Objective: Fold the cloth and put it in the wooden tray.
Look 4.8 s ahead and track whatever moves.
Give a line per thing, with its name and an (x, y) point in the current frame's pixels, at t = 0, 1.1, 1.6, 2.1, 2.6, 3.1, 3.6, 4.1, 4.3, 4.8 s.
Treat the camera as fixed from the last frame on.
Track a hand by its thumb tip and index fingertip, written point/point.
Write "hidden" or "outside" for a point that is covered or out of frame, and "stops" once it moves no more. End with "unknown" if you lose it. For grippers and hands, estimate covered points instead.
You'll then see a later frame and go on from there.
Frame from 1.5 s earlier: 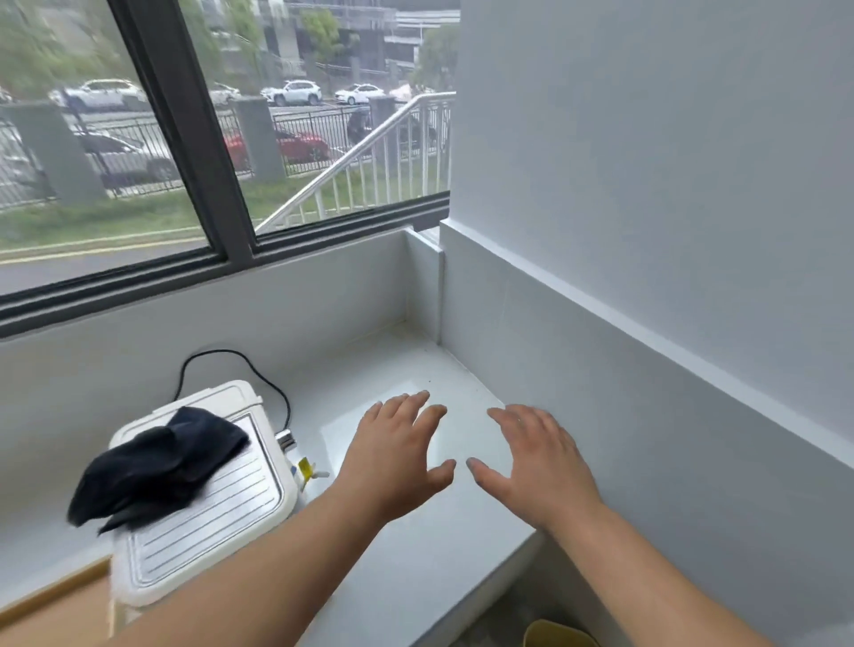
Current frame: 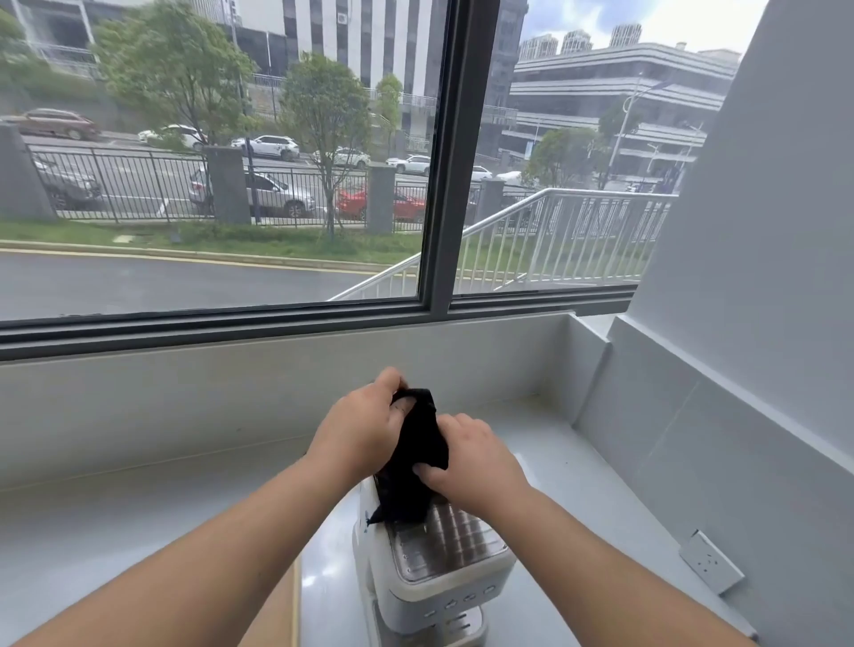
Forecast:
dark navy cloth: (408, 456) (415, 385) (351, 445) (273, 479) (200, 465) (147, 477) (134, 484) (159, 466) (163, 470) (170, 476)
left hand: (406, 395)/(401, 397) (355, 369)/(354, 381) (267, 409)/(276, 420) (183, 421)/(203, 446) (78, 441)/(83, 435) (11, 439)/(40, 427) (43, 452)/(34, 456) (52, 465)/(39, 464) (67, 450)/(45, 478) (156, 417)/(156, 441)
right hand: (417, 466)/(437, 444) (470, 310)/(413, 354) (378, 346)/(347, 410) (312, 416)/(309, 425) (285, 412)/(268, 384) (276, 400)/(240, 400) (252, 421)/(244, 422) (259, 391)/(262, 398) (257, 397)/(260, 402) (160, 428)/(168, 428)

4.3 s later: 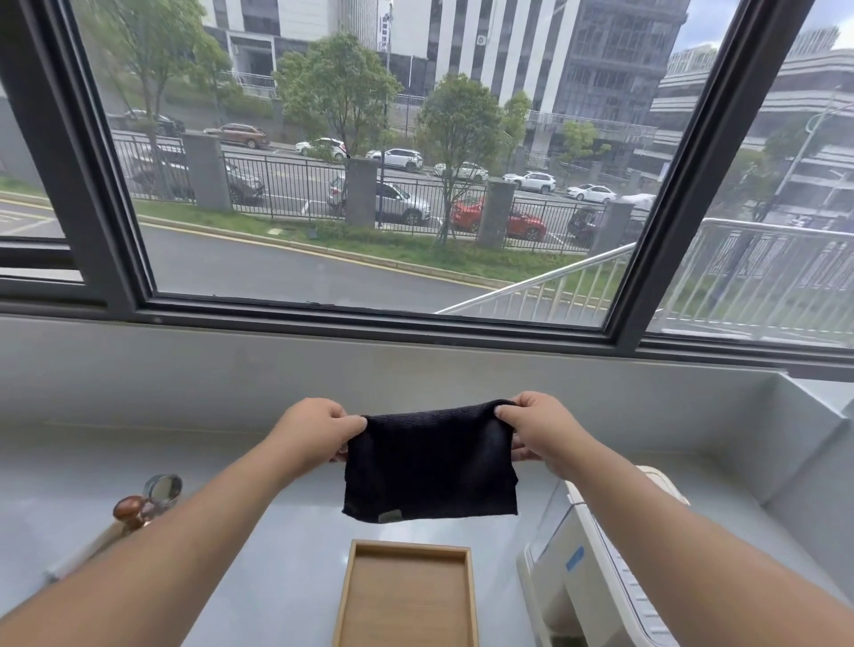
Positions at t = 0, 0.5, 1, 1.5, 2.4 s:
dark navy cloth: (431, 462) (434, 469) (432, 461) (417, 505) (408, 613)
left hand: (358, 424)/(345, 445) (419, 410)/(416, 432) (401, 450)/(383, 430) (394, 489)/(394, 482) (382, 603)/(374, 583)
right hand: (497, 410)/(499, 415) (425, 421)/(428, 423) (452, 441)/(437, 421) (440, 507)/(432, 480) (440, 602)/(437, 581)

